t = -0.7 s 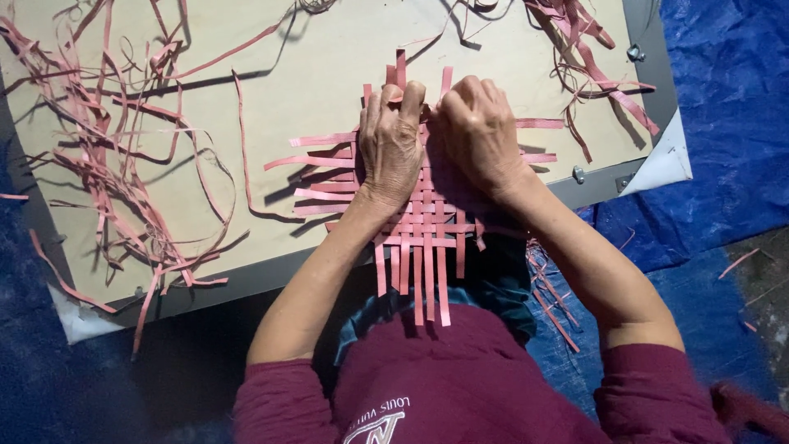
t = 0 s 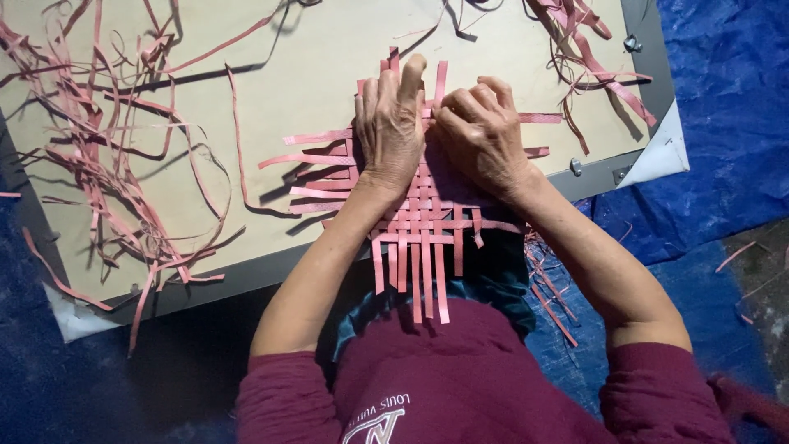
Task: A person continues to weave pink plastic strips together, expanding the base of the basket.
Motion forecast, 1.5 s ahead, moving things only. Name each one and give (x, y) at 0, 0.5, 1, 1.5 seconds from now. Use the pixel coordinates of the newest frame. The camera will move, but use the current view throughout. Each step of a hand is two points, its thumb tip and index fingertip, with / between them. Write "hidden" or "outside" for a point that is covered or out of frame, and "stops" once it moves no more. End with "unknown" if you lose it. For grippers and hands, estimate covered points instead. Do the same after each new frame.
left hand: (399, 92)/(419, 64) (410, 109)/(423, 106) (412, 123)/(425, 115) (411, 118)/(422, 111)
right hand: (429, 112)/(441, 111) (475, 103)/(454, 99) (451, 113)/(456, 124) (451, 105)/(463, 90)

